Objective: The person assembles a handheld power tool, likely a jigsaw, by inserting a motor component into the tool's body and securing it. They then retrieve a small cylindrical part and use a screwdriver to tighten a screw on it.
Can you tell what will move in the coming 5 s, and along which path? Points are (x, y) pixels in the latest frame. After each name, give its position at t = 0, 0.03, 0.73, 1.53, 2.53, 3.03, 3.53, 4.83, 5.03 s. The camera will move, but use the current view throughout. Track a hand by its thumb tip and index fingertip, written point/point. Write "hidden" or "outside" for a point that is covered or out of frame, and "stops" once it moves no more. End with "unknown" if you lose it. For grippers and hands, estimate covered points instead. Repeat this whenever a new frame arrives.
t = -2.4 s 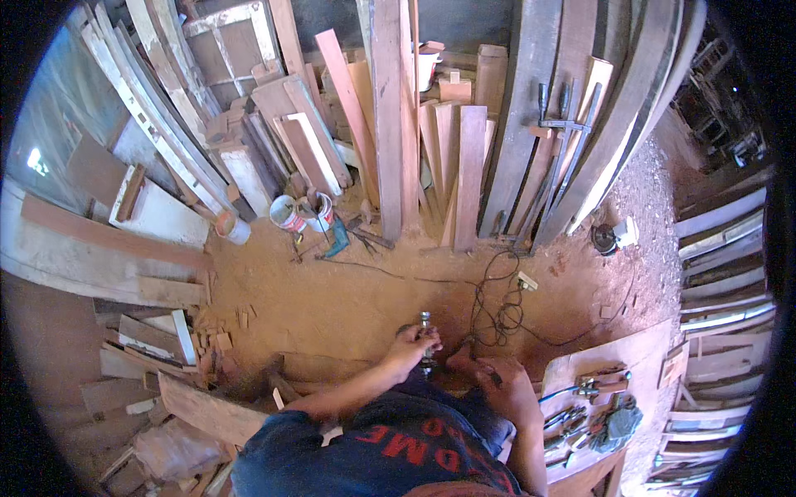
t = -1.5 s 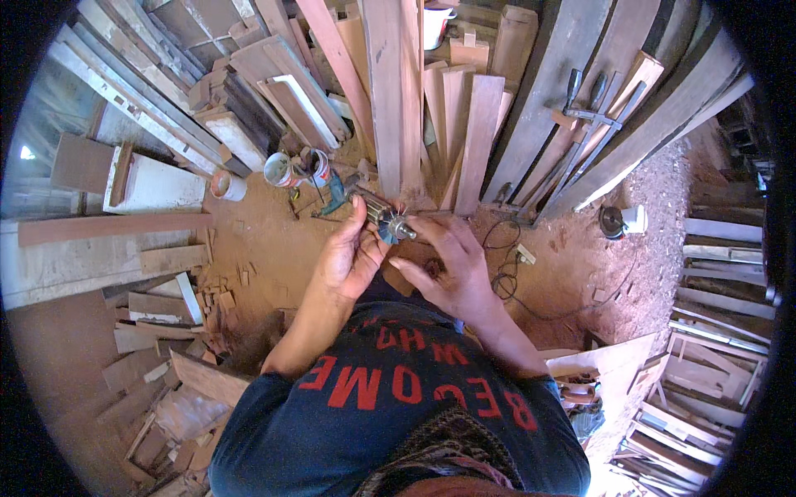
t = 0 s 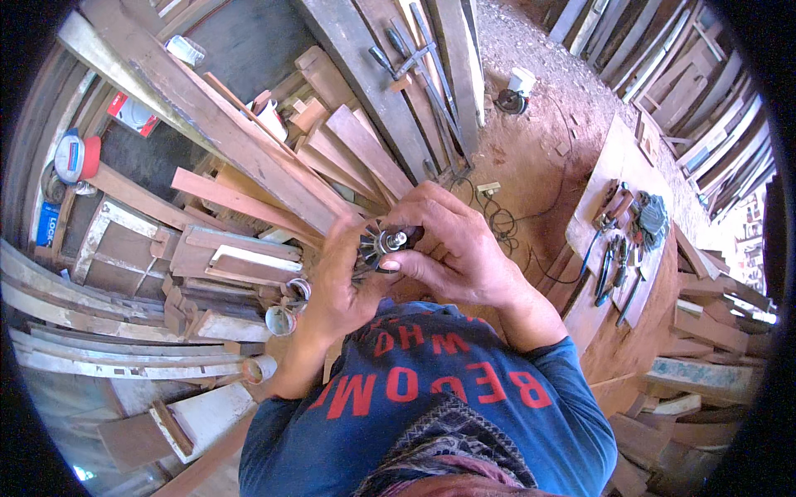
metal motor rotor with fan: (381, 246) (386, 246) (451, 254) (444, 265) (446, 269) (451, 289) (451, 298) (591, 284) (618, 278)
left hand: (395, 267)/(369, 222) (400, 268)/(379, 224) (438, 269)/(405, 218) (422, 273)/(430, 266) (432, 288)/(425, 264) (412, 317)/(414, 250) (404, 311)/(421, 252) (521, 271)/(522, 264) (504, 255)/(505, 243)
right hand: (386, 267)/(385, 221) (392, 269)/(390, 223) (453, 285)/(460, 272) (438, 304)/(443, 282) (481, 286)/(481, 257) (459, 295)/(448, 253) (463, 296)/(459, 273) (576, 287)/(575, 290) (604, 284)/(603, 288)

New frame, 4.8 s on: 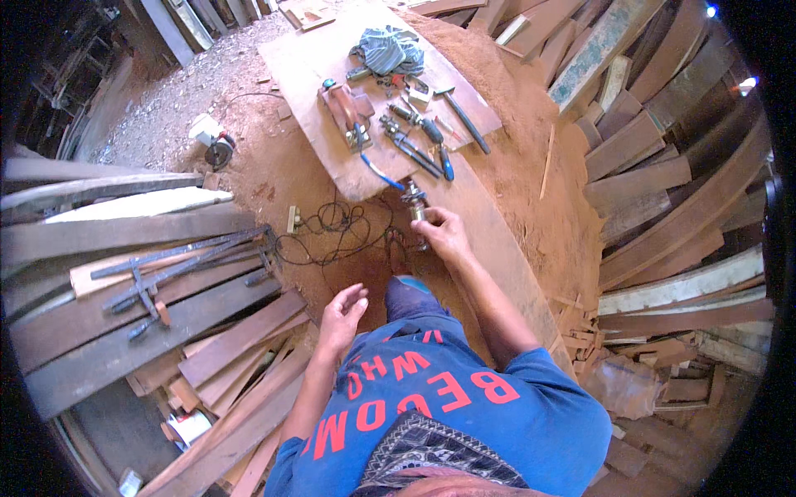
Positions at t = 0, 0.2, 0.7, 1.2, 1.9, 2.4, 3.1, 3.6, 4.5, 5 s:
metal motor rotor with fan: (417, 210) (432, 143) (401, 104) (375, 102) (376, 92) stops
orange electric planer body: (347, 113) (347, 113) (347, 113) (347, 113) (347, 113) (341, 116) (302, 182) (293, 228) (273, 229) (274, 230)
left hand: (365, 301)/(361, 287) (348, 292)/(337, 278) (334, 292)/(324, 289) (328, 288)/(319, 287) (305, 272)/(298, 271) (298, 226)/(295, 227) (279, 197)/(298, 206) (272, 258)/(289, 277) (242, 253)/(259, 268) (251, 256)/(264, 268)
right hand: (414, 224)/(418, 220) (433, 161)/(438, 160) (407, 116)/(411, 110) (384, 113)/(384, 106) (368, 103)/(375, 98) (343, 119)/(355, 122) (337, 148)/(328, 166) (317, 182)/(311, 201) (293, 196)/(290, 212) (294, 200)/(292, 217)

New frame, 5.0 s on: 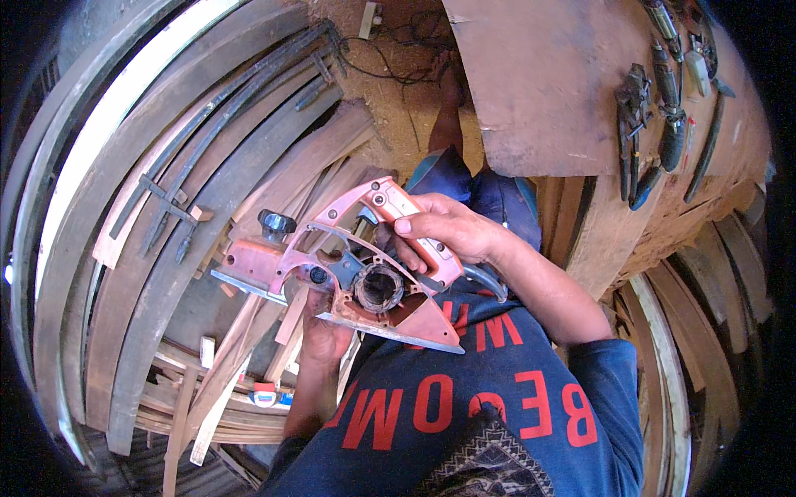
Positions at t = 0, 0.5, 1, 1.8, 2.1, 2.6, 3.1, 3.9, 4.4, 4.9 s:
orange electric planer body: (354, 267) (347, 274) (340, 269) (346, 266) (346, 266) (344, 259) (343, 256) (349, 255) (362, 245) (493, 144)
left hand: (324, 311)/(335, 262) (308, 307)/(317, 273) (296, 302)/(313, 269) (306, 304)/(316, 266) (318, 315)/(311, 269) (316, 314)/(309, 260) (309, 306)/(317, 258) (323, 303)/(322, 244) (340, 290)/(339, 229) (453, 168)/(465, 112)
right hand: (393, 224)/(385, 237) (381, 225)/(373, 236) (373, 225)/(364, 233) (377, 221)/(370, 225) (380, 222)/(360, 213) (378, 215)/(369, 218) (376, 213)/(370, 220) (384, 216)/(373, 209) (404, 226)/(402, 189) (549, 167)/(558, 131)

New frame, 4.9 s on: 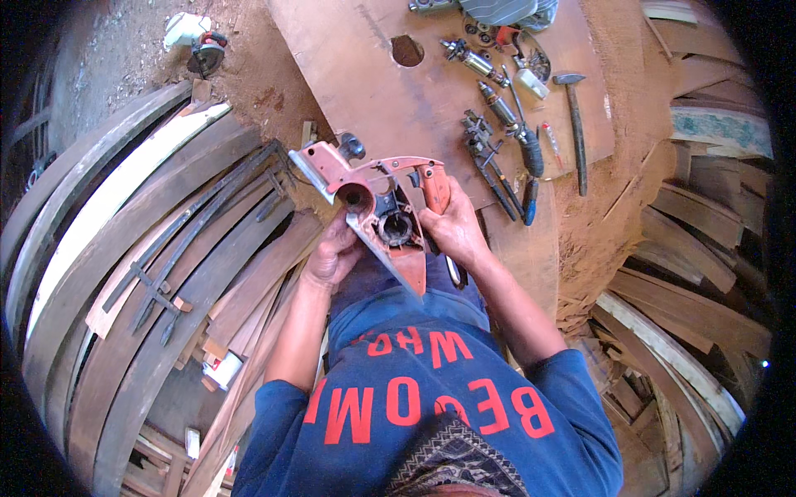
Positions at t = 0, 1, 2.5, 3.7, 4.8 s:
orange electric planer body: (382, 209) (414, 167) (421, 157) (429, 152) (291, 331)
left hand: (352, 228)/(363, 193) (388, 179)/(398, 167) (398, 209)/(384, 184) (385, 257)/(371, 241) (323, 385)/(265, 350)
right hand: (423, 211)/(429, 186) (451, 165)/(461, 142) (481, 177)/(505, 150) (460, 152)/(468, 133) (324, 315)/(291, 264)

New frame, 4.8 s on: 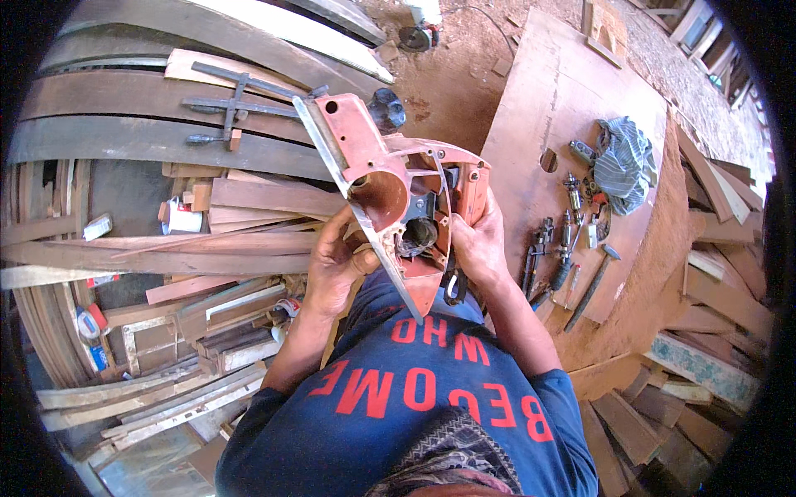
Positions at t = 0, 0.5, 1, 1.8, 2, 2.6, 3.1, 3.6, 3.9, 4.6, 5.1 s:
orange electric planer body: (404, 205) (388, 213) (397, 209) (409, 193) (406, 198) (402, 202) (412, 199) (429, 196) (417, 205) (391, 208) (396, 211)
left hand: (375, 258)/(354, 202) (361, 275)/(359, 218) (367, 267)/(364, 208) (371, 262)/(366, 194) (372, 261)/(362, 194) (372, 262)/(373, 208) (376, 263)/(369, 197) (390, 258)/(370, 203) (382, 264)/(360, 204) (366, 269)/(356, 217) (369, 270)/(363, 212)
right hand: (441, 215)/(449, 176) (440, 228)/(451, 183) (444, 227)/(464, 180) (456, 220)/(475, 165) (455, 223)/(477, 165) (455, 225)/(475, 178) (463, 215)/(480, 165) (461, 213)/(467, 176) (456, 211)/(465, 172) (437, 222)/(446, 176) (442, 225)/(455, 178)

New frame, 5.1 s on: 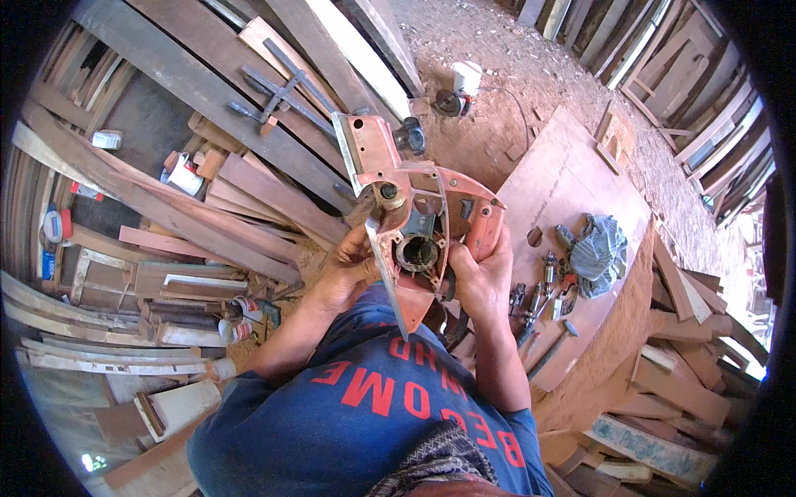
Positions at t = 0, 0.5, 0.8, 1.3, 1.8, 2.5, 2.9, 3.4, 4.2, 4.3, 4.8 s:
orange electric planer body: (417, 222) (452, 252) (470, 279) (485, 285) (486, 286) (493, 284) (493, 285) (497, 280) stops
left hand: (378, 263)/(386, 217) (417, 252)/(430, 250) (458, 278)/(463, 276) (476, 293)/(476, 288) (474, 297)/(474, 287) (468, 309)/(473, 291) (465, 315)/(468, 303) (456, 307)/(469, 289) (474, 297)/(471, 298) stops
right hand: (451, 244)/(470, 212) (472, 271)/(484, 259) (478, 297)/(490, 292) (490, 301)/(498, 299) (493, 303)/(505, 306) (491, 307)/(510, 294) (476, 293)/(486, 275) (451, 296)/(473, 275) (478, 276)/(501, 259) (485, 275)/(506, 257) (480, 334)/(488, 321)

